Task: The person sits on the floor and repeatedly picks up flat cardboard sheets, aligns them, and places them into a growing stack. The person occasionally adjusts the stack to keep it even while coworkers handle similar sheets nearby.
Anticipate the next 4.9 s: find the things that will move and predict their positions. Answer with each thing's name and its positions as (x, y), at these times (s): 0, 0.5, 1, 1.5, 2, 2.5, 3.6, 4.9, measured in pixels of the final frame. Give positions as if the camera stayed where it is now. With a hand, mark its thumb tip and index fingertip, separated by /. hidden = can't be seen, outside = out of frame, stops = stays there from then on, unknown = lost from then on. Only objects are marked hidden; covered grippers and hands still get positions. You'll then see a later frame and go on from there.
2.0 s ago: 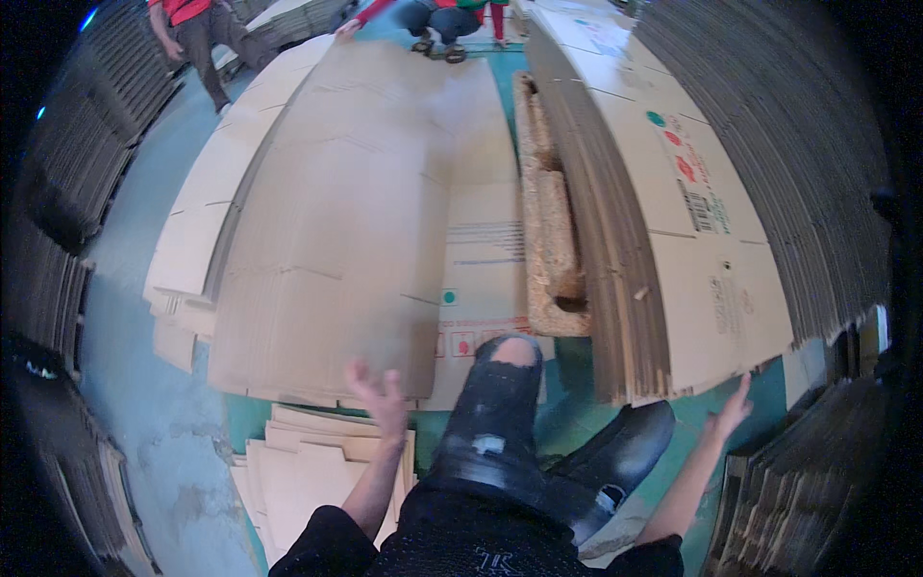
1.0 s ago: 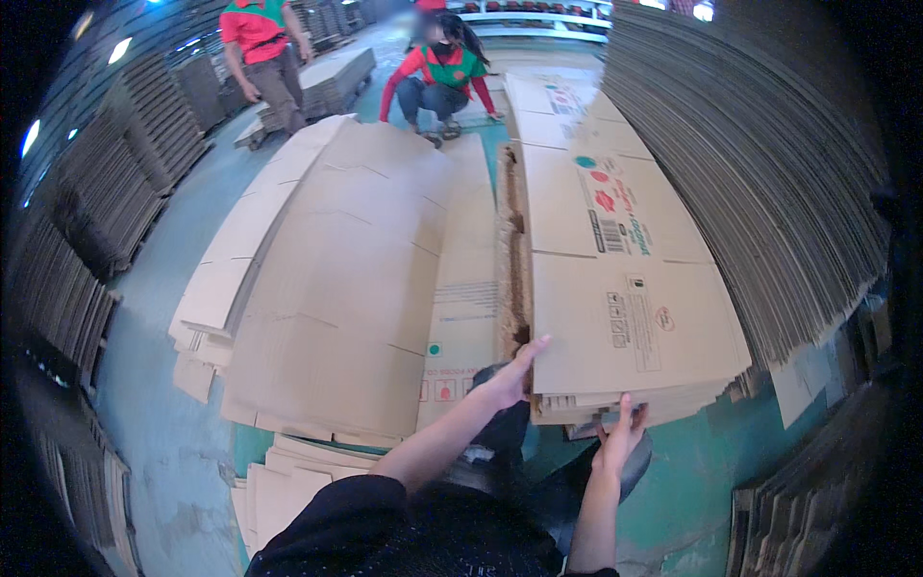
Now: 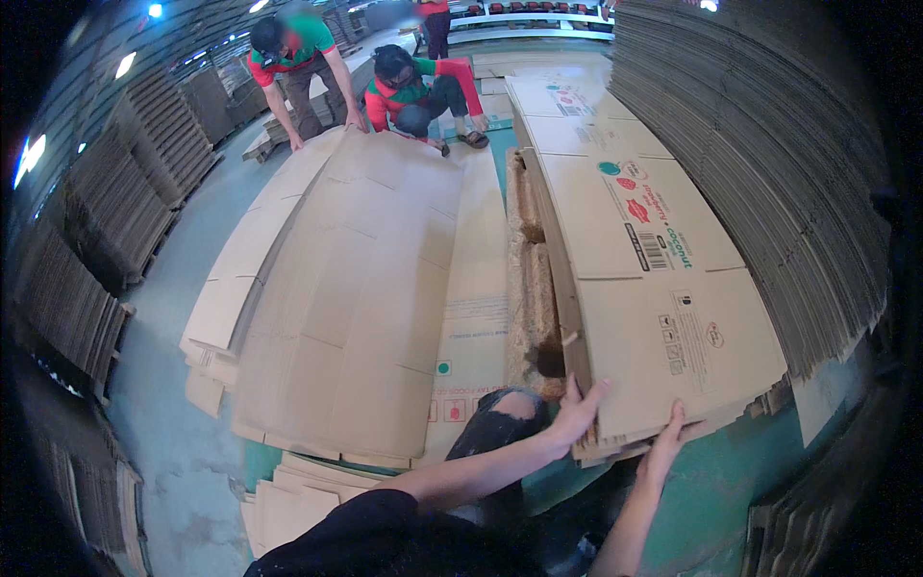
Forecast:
bundle of printed cardboard sheets: (649, 238) (658, 240) (620, 227) (524, 299) (528, 317) (528, 297) (428, 280) hidden
stack of plain brown cardboard sheets: (353, 288) (353, 288) (353, 288) (353, 288) (353, 288) (353, 288) (323, 304) (477, 296)
left hand: (604, 381)/(573, 375) (642, 389)/(600, 381) (548, 353)/(544, 347) (364, 440)/(374, 423) (397, 455)/(412, 456) (419, 437)/(439, 440) (251, 405)/(224, 407) (425, 494)/(389, 473)
right hand: (680, 405)/(701, 412) (706, 395)/(725, 398) (638, 435)/(656, 423) (654, 524)/(637, 515) (603, 515)/(629, 488) (617, 465)/(640, 415) (371, 474)/(396, 413) (522, 482)/(555, 431)

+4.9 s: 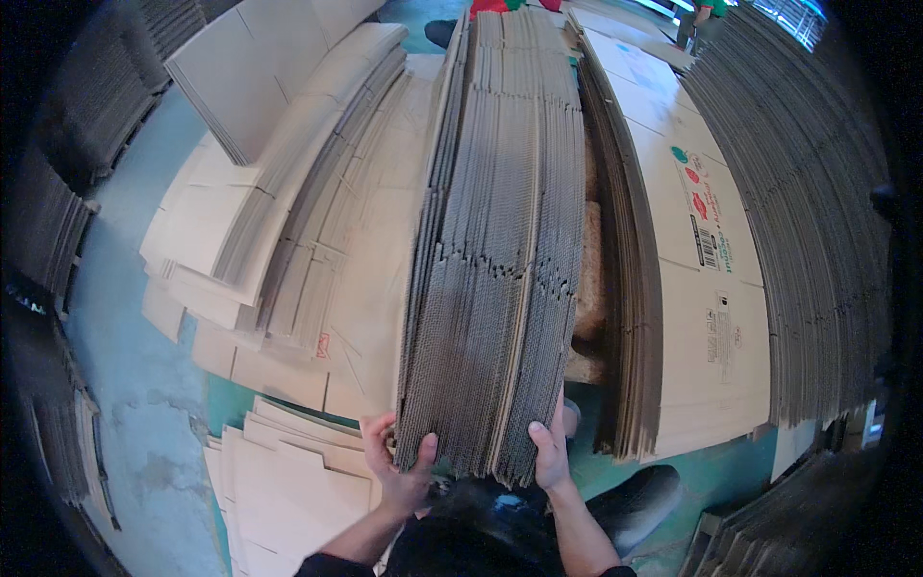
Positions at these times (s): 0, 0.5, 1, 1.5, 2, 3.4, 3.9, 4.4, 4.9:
stack of plain brown cardboard sheets: (498, 238) (472, 210) (362, 201) (346, 197) (324, 236) stops
single cardboard sheet with flaps: hidden hidden hidden hidden hidden (425, 254) (445, 237) (419, 243) (425, 252)
left hand: (433, 441)/(393, 421) (357, 417)/(332, 375) (229, 366)/(244, 357) (218, 366)/(236, 358) (240, 348)/(209, 335) (352, 342)/(341, 331) (455, 349)/(448, 328) (312, 331)/(302, 315) (331, 342)/(287, 314)
right hand: (526, 427)/(551, 376) (462, 402)/(505, 356) (286, 360)/(367, 312) (279, 362)/(348, 309) (561, 348)/(591, 306) (581, 322)/(576, 285) (584, 325)/(576, 296) (583, 326)/(577, 300) (581, 330)/(577, 304)

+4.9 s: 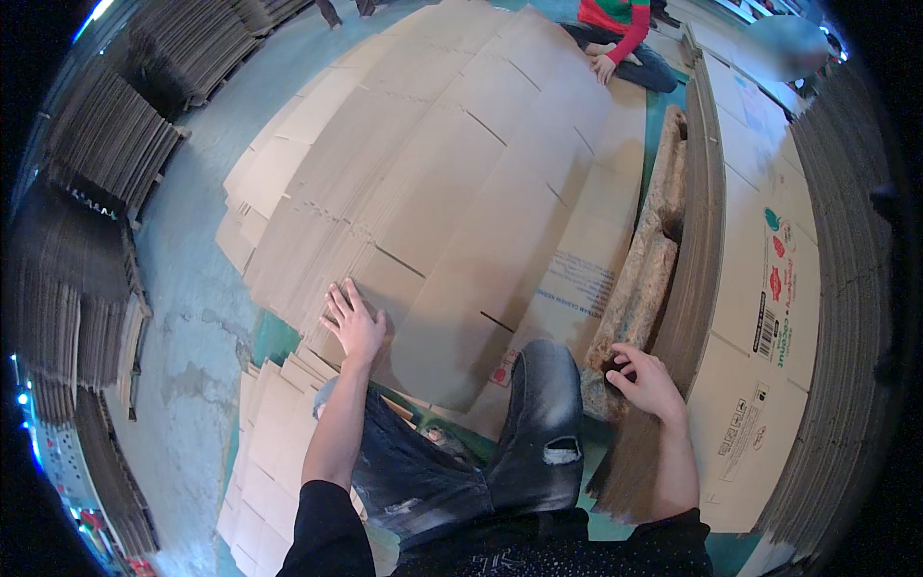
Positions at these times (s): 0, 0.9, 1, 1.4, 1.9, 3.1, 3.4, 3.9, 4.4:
stack of plain brown cardboard sheets: (433, 195) (372, 223) (370, 225) (366, 214) (453, 209) (577, 275) (468, 229) (474, 223) (457, 234)
single cardboard sheet with flaps: (490, 252) hidden hidden hidden hidden hidden hidden hidden (528, 244)
left hand: (380, 315)/(344, 281) (261, 277)/(265, 286) (260, 276)/(268, 280) (252, 286)/(261, 284) (336, 365)/(323, 350) (478, 356)/(446, 295) (426, 309)/(374, 247) (425, 300)/(359, 232) (405, 267)/(354, 228)
right hand: (610, 377)/(617, 349) (631, 372)/(636, 346) (630, 374)/(636, 349) (606, 377)/(611, 348) (607, 381)/(613, 352) (558, 377)/(601, 316) (435, 333)/(515, 279) (413, 321)/(498, 269) (462, 344)/(505, 278)

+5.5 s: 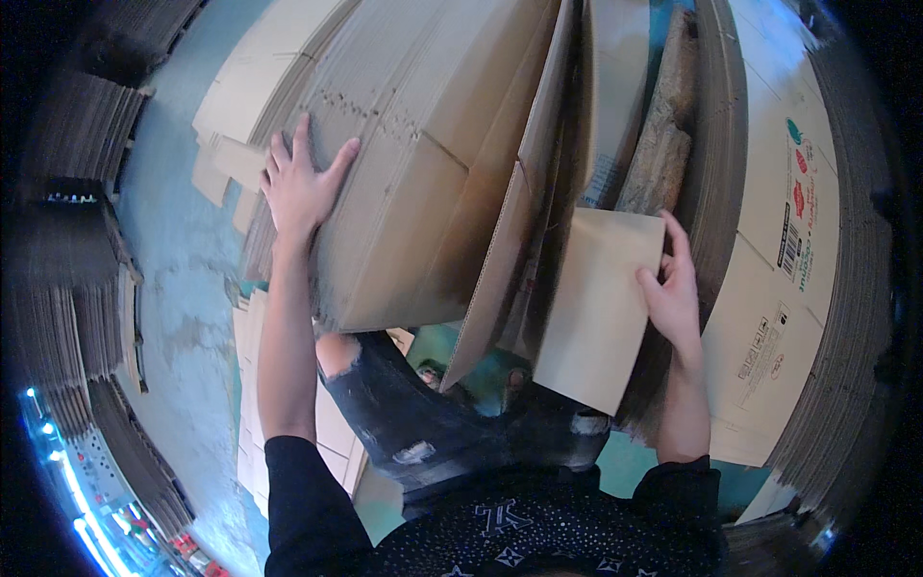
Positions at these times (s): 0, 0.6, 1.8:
single cardboard sheet with flaps: (580, 209) (580, 190) (577, 277)
left hand: (354, 147)/(299, 117) (371, 170)/(307, 118) (399, 205)/(337, 111)
right hand: (639, 268)/(660, 214) (626, 252)/(665, 204) (421, 330)/(379, 286)

